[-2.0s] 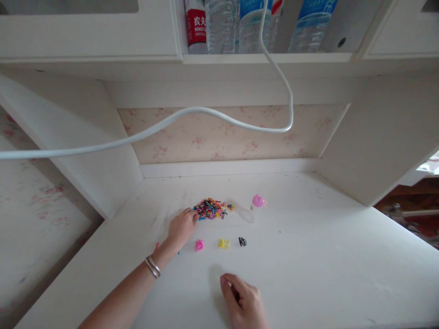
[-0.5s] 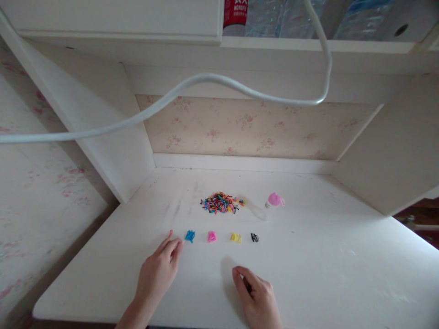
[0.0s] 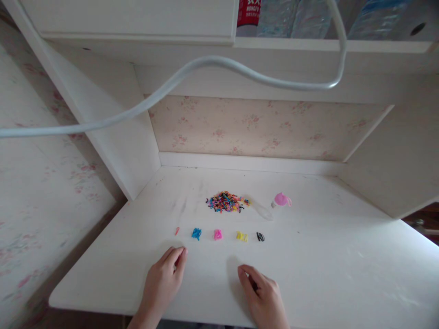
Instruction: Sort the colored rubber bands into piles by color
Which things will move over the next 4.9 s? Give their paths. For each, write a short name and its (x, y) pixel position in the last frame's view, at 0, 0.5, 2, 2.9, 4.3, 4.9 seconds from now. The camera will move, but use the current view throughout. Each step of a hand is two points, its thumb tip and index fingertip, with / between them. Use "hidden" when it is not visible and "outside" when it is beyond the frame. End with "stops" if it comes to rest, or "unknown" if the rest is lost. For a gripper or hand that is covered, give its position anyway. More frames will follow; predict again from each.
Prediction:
right hand: (241, 271)/(237, 273) (239, 270)/(235, 273) (221, 212)/(224, 215) (231, 204)/(229, 210) (229, 260)/(226, 267) (230, 264)/(226, 271)

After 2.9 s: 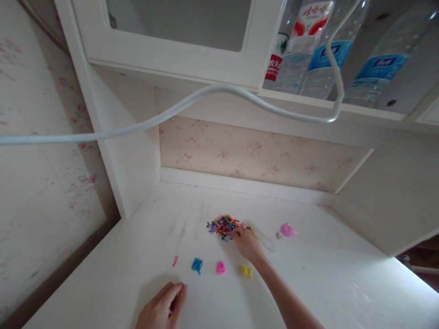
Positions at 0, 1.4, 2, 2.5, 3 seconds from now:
right hand: (236, 232)/(233, 238) (239, 303)/(232, 311) (240, 309)/(233, 317) stops

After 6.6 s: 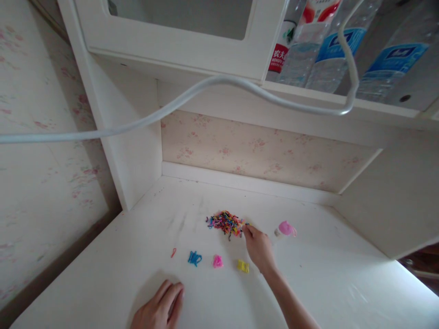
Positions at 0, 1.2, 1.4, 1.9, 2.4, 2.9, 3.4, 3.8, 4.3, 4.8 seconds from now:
blue rubber band: (246, 225) (198, 257) hidden hidden hidden hidden hidden hidden hidden hidden
blue rubber band: hidden hidden hidden (211, 222) (215, 222) (200, 243) (198, 257) hidden hidden hidden
right hand: (245, 228)/(242, 235) (194, 273)/(200, 261) (203, 279)/(205, 266) (251, 297)/(241, 307) (247, 301)/(238, 312) (246, 303)/(237, 310) (245, 302)/(239, 313) (244, 302)/(238, 313) (233, 240)/(230, 242) (222, 222)/(221, 224)

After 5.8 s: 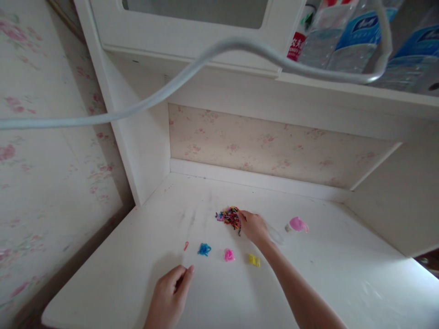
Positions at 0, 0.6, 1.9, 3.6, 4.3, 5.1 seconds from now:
pink rubber band: (239, 213) (232, 250) hidden hidden hidden hidden
left hand: (193, 269)/(182, 290) (194, 275)/(184, 295) (225, 219)/(224, 220) (226, 245)/(219, 254) (228, 250)/(221, 260) (171, 255)/(161, 277)
right hand: (239, 212)/(238, 216) (238, 250)/(233, 252) (267, 303)/(256, 307) (273, 302)/(260, 306) (270, 303)/(260, 306) (262, 294)/(255, 304)

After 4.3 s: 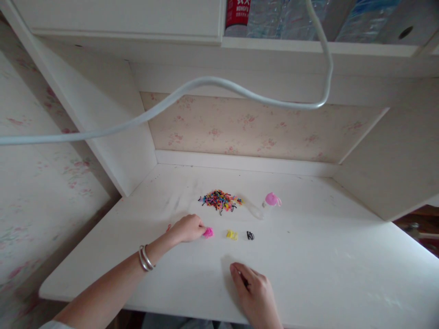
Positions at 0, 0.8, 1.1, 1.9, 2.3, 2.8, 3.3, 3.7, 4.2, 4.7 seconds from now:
pink rubber band: hidden hidden hidden hidden (224, 199) (220, 207) (208, 232) hidden hidden hidden
left hand: (205, 228)/(198, 237) (145, 236)/(138, 255) (145, 240)/(137, 258) (146, 240)/(141, 257) (147, 240)/(143, 257) (148, 240)/(143, 257) (150, 241)/(145, 258) (155, 243)/(149, 259) (197, 211)/(195, 215) (202, 200)/(199, 202)
right hand: (235, 268)/(229, 272) (228, 262)/(226, 271) (222, 215)/(221, 218) (223, 200)/(223, 203) (225, 198)/(225, 200) (221, 207)/(221, 209) (213, 235)/(212, 241) (218, 250)/(215, 251) (228, 264)/(226, 276) (231, 267)/(227, 280)

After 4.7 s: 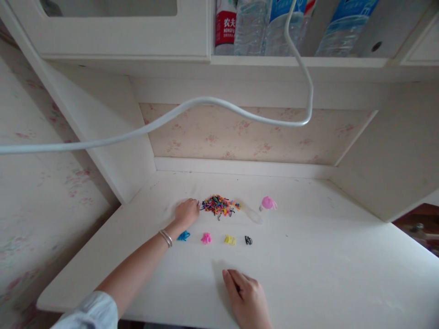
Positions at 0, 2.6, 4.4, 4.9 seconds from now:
left hand: (200, 205)/(197, 208) (165, 262)/(171, 263) unknown
right hand: (227, 272)/(224, 287) (215, 224)/(214, 231) (207, 203)/(209, 208) (210, 199)/(211, 203)

